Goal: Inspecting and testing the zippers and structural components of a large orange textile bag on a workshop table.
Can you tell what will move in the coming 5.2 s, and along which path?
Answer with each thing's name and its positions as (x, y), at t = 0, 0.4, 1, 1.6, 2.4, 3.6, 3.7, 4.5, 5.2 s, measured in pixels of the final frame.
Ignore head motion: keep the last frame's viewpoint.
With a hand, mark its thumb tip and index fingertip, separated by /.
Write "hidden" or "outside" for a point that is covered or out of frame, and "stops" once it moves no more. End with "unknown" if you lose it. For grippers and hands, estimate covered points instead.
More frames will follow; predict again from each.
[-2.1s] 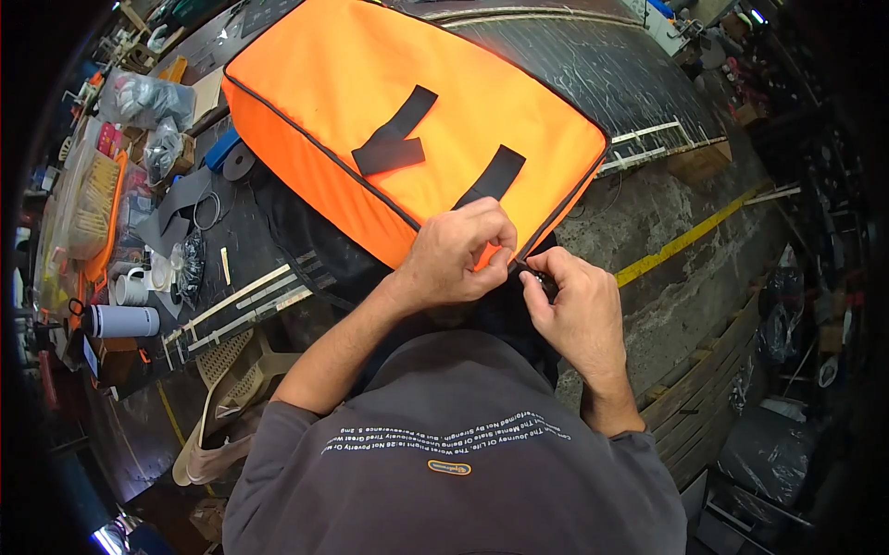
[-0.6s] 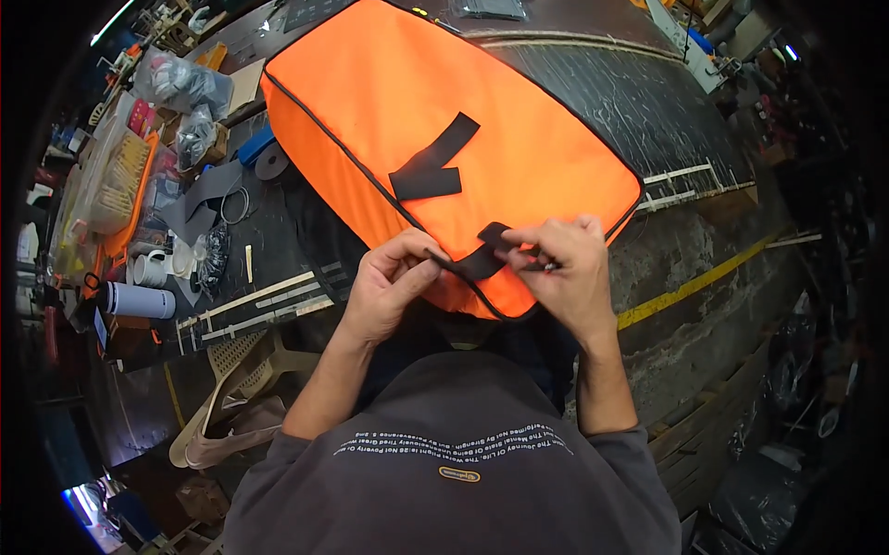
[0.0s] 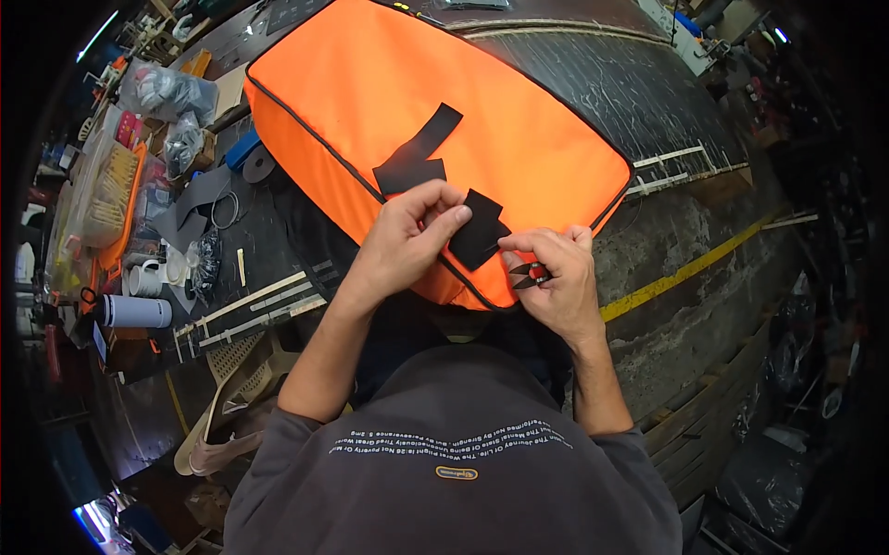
small metal thread snips: (531, 275) (536, 273) (542, 232) (437, 149) (431, 158) (593, 246) (612, 259) (643, 209) (630, 208)
left hand: (463, 217)/(461, 213) (469, 215)/(462, 218) (414, 184)/(408, 155) (334, 183)/(340, 159) (346, 159)/(356, 149) (313, 216)/(339, 247) (329, 215)/(352, 238) (460, 253)/(448, 267) (620, 190)/(621, 184)
right hand: (510, 258)/(509, 246) (513, 251)/(514, 240) (518, 222)/(527, 206) (420, 152)/(415, 148) (421, 166)/(413, 155) (575, 259)/(575, 288) (594, 237)/(595, 274) (630, 192)/(624, 195) (617, 190)/(610, 195)

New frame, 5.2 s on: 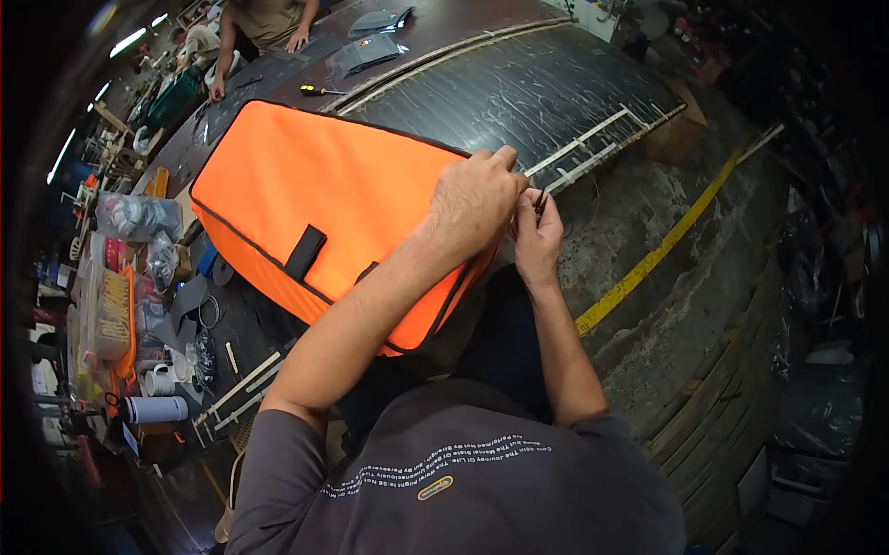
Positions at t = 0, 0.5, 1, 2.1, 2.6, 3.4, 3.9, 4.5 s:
large orange textile bag: (347, 215) (349, 226) (349, 231) (354, 220) (354, 220) (396, 193) (411, 182) (429, 172)
small metal thread snips: (539, 207) (514, 203) hidden hidden hidden hidden hidden hidden
left hand: (509, 197)/(507, 190) (499, 180)/(499, 178) (497, 184)/(499, 182) (426, 111)/(398, 134) (297, 328)/(304, 342) (347, 206)/(356, 183) (273, 308)/(277, 304) (216, 327)/(213, 320)
right hand: (518, 195)/(514, 202) (511, 209)/(511, 201) (499, 204)/(500, 195) (522, 229)/(525, 225) (435, 340)/(446, 360) (572, 218)/(569, 243) (621, 174)/(618, 198) (629, 147)/(627, 158)

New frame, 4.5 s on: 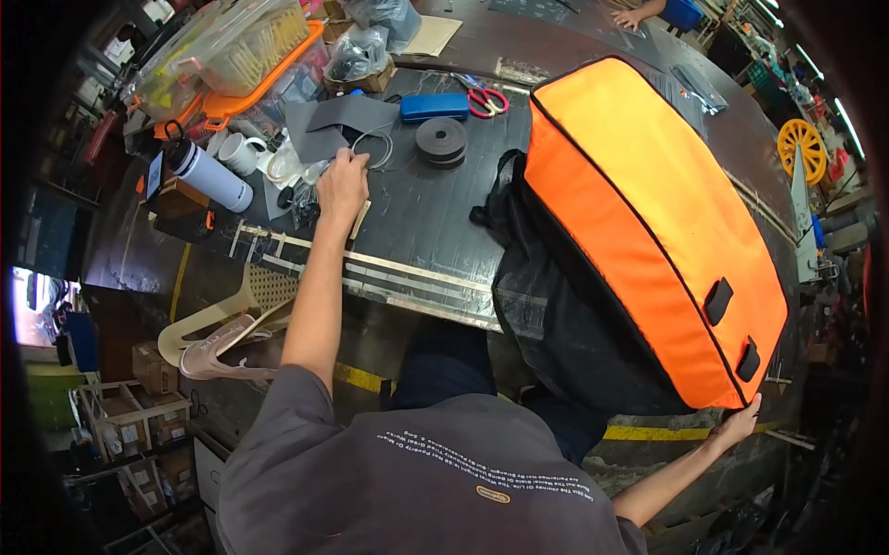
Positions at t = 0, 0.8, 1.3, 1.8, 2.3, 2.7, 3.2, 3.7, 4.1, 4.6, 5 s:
coil of thin wire: (371, 150) (383, 122) (411, 157) (439, 174) (439, 193) (440, 193) (438, 206) stops
left hand: (364, 170)/(366, 160) (355, 114)/(359, 116) (376, 143)/(384, 146) (397, 157)/(405, 160) (391, 168)/(403, 166) (393, 172)/(412, 149) (394, 181)/(411, 158) stops

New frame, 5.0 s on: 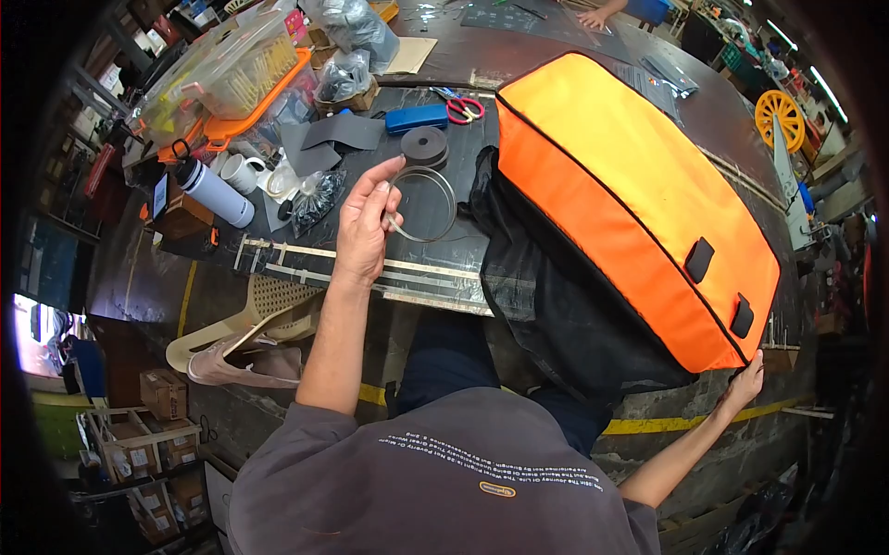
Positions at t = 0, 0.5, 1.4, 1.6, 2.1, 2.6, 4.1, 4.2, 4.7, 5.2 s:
large orange textile bag: (622, 225) (622, 224) (624, 222) (624, 222) (624, 222) (622, 222) (624, 224) (627, 224) (636, 225) (640, 222)
coil of thin wire: (421, 202) (420, 201) (423, 201) (425, 200) (420, 194) (384, 230) (396, 248) stops
right hand: (759, 349)/(747, 351) (760, 349)/(747, 352) (757, 349)/(744, 354) (758, 348)/(744, 354) (759, 348)/(744, 353) (759, 346)/(744, 353) (759, 351)/(742, 356) (754, 364)/(733, 374) (691, 376)/(672, 371) (701, 370)/(681, 370)

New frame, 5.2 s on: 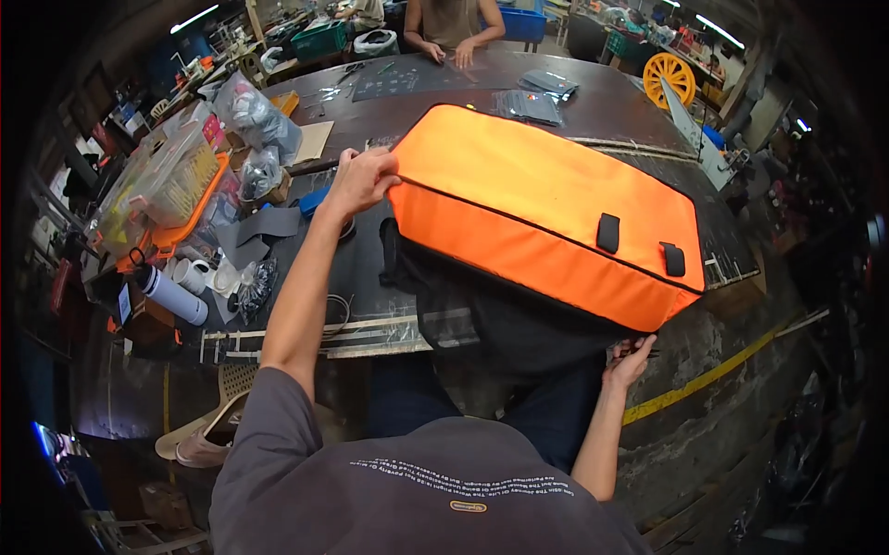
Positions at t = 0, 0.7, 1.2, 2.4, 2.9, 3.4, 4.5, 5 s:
large orange textile bag: (539, 225) (580, 239) (592, 236) (589, 222) (587, 226) (532, 217) (530, 234) (525, 228)
small metal thread snips: (632, 350) (647, 232) (565, 315) hidden hidden (602, 344) (593, 368) (621, 342)
left hand: (397, 180)/(390, 172) (499, 235)/(498, 248) (513, 248)/(510, 260) (520, 299)/(508, 280) (610, 346)/(617, 327) (392, 172)/(403, 173) (519, 337)/(528, 318) (467, 229)/(458, 221)
right hand: (659, 336)/(638, 345) (613, 198)/(608, 172) (558, 292)/(564, 268) (678, 308)/(677, 292) (612, 349)/(616, 334) (578, 328)/(590, 347) (566, 355)/(586, 337) (602, 330)/(612, 320)

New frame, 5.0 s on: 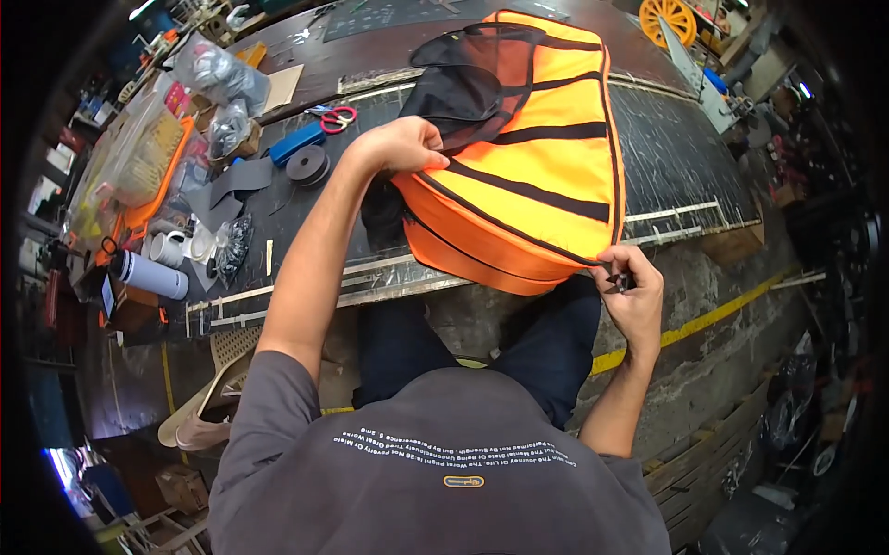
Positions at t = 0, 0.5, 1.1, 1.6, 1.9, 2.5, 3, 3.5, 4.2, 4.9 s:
small metal thread snips: (618, 282) (624, 284) (622, 274) (622, 276) (622, 277) (611, 276) (578, 254) (581, 249) (594, 258) (587, 248)
left hand: (442, 161)/(432, 152) (357, 114)/(350, 119) (452, 128)/(445, 140) (533, 184)/(530, 170) (548, 229)/(552, 223) (549, 182)/(550, 196) (555, 171)/(559, 180) (565, 172)/(568, 179) (539, 221)/(539, 220) (557, 213)/(549, 214)
right hand: (596, 268)/(607, 257) (590, 270)/(613, 273) (601, 248)/(609, 266) (609, 240)/(616, 247) (593, 255)/(606, 263) (593, 271)/(610, 260) (565, 245)/(582, 249) (566, 239)/(584, 245) (580, 250)/(599, 254) (572, 240)/(589, 243)

